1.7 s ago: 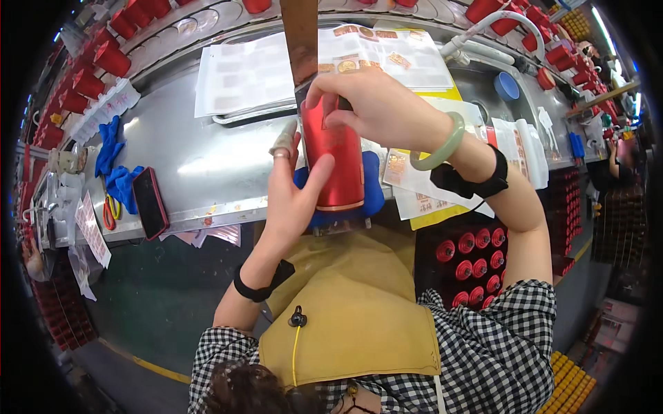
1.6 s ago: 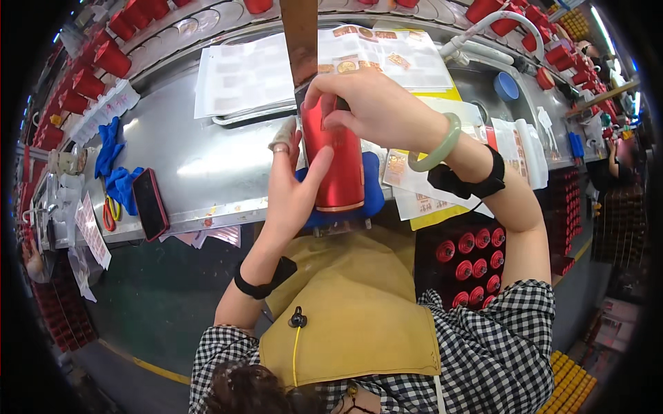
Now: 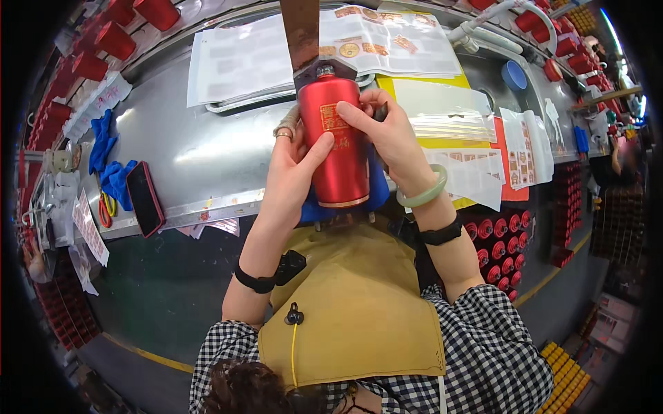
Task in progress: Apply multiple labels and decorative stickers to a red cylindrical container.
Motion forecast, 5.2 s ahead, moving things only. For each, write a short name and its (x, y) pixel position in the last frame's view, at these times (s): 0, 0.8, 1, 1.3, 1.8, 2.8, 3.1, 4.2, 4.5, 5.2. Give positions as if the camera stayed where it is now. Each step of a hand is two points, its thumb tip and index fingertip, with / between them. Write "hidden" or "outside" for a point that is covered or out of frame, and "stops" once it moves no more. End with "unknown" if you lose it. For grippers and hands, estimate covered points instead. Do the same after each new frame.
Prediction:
dark scraper card: (380, 114) (382, 118) (383, 146) (368, 182) (358, 181) (393, 139) (376, 116) (365, 116) hidden hidden
right hand: (339, 107)/(353, 104) (346, 107)/(354, 102) (380, 111)/(367, 107) (362, 164)/(357, 147) (355, 166)/(351, 150) (390, 112)/(380, 104) (350, 106)/(354, 116) (376, 108)/(355, 81) (347, 142)/(334, 132) (371, 82)/(355, 74)

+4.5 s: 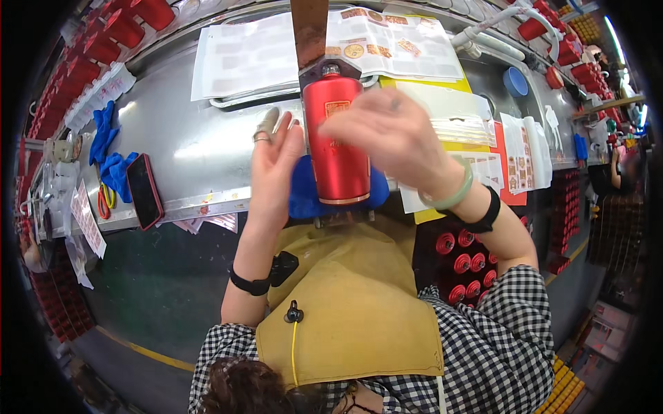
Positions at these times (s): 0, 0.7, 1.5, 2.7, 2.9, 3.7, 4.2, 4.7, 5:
red bottle: (337, 139) (337, 139) (337, 139) (377, 194) (415, 208) (454, 224) (536, 238) (469, 282) (435, 268)
dark scraper card: hidden hidden hidden (443, 143) (484, 183) (508, 232) (553, 253) hidden hidden
gold square-seal decal: (338, 116) (338, 116) (338, 116) hidden hidden (448, 239) hidden hidden hidden
left hand: (294, 128)/(279, 110) (253, 130)/(265, 118) (257, 134)/(274, 124) (372, 219)/(355, 159) (395, 246)/(394, 163) (425, 257)/(437, 173) (413, 217)/(418, 133) (415, 194)/(429, 151) (405, 190)/(418, 150)
right hand: (349, 140)/(336, 130) (374, 82)/(358, 74) (349, 160)/(331, 156) (406, 141)/(418, 121) (451, 180)/(467, 155) (481, 222)/(494, 207) (545, 231)/(545, 228) (471, 284)/(469, 287) (432, 269)/(433, 270)

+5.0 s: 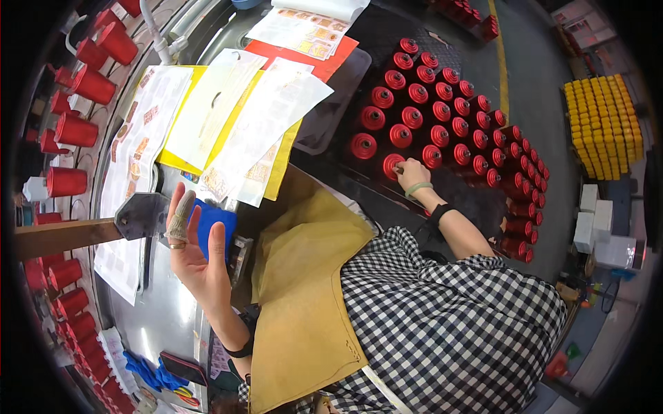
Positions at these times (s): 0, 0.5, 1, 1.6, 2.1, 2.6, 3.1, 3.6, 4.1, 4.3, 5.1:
red bottle: hidden hidden hidden hidden hidden (138, 341) (188, 258) (175, 241) stops
dark scraper card: hidden hidden hidden hidden hidden (227, 234) (230, 254) (210, 238) (217, 244) (222, 248) hidden
left hand: (216, 222)/(187, 194) (222, 231)/(192, 203) (117, 276)/(109, 263) (67, 248)/(52, 246) (72, 245)/(62, 247) (120, 385)/(100, 342) (164, 255)/(165, 243) (153, 244)/(156, 231) (159, 247)/(153, 236) (168, 241)/(145, 243) (164, 247)/(148, 241)
right hand: (394, 170)/(396, 169) (393, 165)/(397, 164) (374, 121)/(371, 117) (284, 150)/(279, 146) (270, 160)/(264, 157) (212, 249)/(189, 243) (237, 285)/(176, 225) (221, 261)/(162, 220) (227, 253)/(170, 225) (228, 254)/(172, 235) (233, 128)/(231, 120)

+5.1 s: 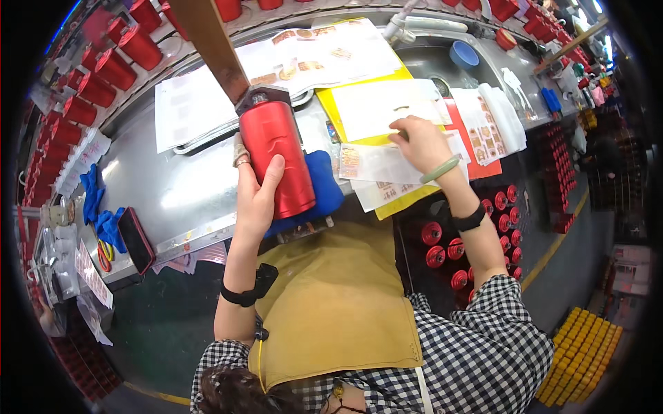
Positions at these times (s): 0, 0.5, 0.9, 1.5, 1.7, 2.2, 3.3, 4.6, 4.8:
red bottle: (278, 158) (278, 159) (279, 160) (279, 160) (277, 162) (276, 163) (267, 167) (280, 159) (280, 162)
dark scraper card: hidden hidden hidden hidden hidden hidden hidden (324, 113) (297, 116)
left hand: (277, 153)/(253, 130) (277, 158)/(257, 130) (276, 160)/(251, 131) (280, 159)/(251, 132) (278, 163)/(247, 134) (271, 165)/(245, 139) (252, 169)/(237, 149) (246, 148)/(249, 130) (285, 154)/(256, 128)
right hand: (392, 138)/(393, 130) (390, 107)/(391, 100) (339, 83)/(330, 72) (266, 82)/(267, 79) (263, 88)/(265, 83) (398, 78)/(393, 69) (479, 96)/(476, 89) (296, 117)/(285, 109) (279, 118)/(269, 114)

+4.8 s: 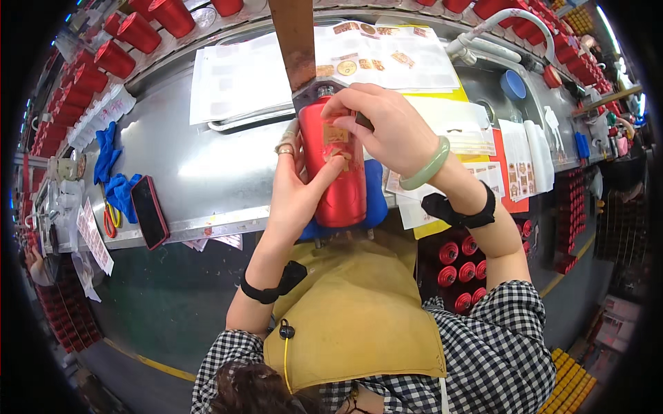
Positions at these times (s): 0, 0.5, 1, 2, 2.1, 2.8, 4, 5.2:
dark scraper card: (364, 121) (369, 115) (372, 115) (386, 146) (386, 143) (380, 139) (379, 138) (379, 130)
left hand: (342, 158)/(309, 121) (342, 163)/(305, 126) (339, 162)/(306, 123) (317, 146)/(304, 118) (316, 142)/(303, 115) (322, 130)/(302, 107) (316, 129)/(304, 109) (317, 123)/(303, 104)
right hand: (344, 119)/(334, 112) (338, 117)/(334, 102) (340, 115)/(335, 99) (345, 145)/(357, 115) (345, 140)/(358, 111) (336, 136)/(353, 108) (334, 135)/(353, 109) (336, 124)/(348, 108)

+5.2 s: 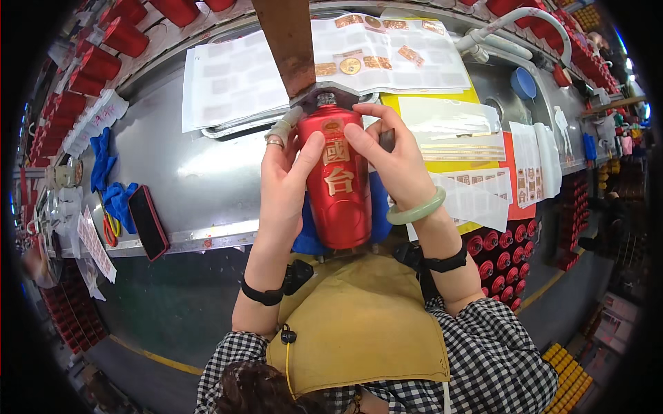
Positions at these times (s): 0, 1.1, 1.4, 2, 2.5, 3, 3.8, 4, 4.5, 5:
dark scraper card: (386, 140) (388, 97) (402, 140) (343, 182) hidden hidden (392, 160) (413, 148) (452, 125) (479, 110)
left hand: (318, 135)/(302, 109) (309, 148)/(315, 132) (346, 163)/(317, 131) (298, 170)/(298, 134) (272, 156)/(318, 141) (325, 173)/(324, 110) (342, 251)/(346, 183) (286, 219)/(273, 143) (213, 211)/(235, 147) (228, 197)/(260, 146)
right hand: (340, 135)/(353, 113) (397, 94)/(383, 74) (408, 134)/(405, 107) (359, 211)/(347, 209) (351, 215)/(336, 218) (370, 251)/(357, 247) (401, 166)/(393, 155) (340, 213)/(325, 204) (326, 234)/(315, 226) (448, 113)/(470, 109)

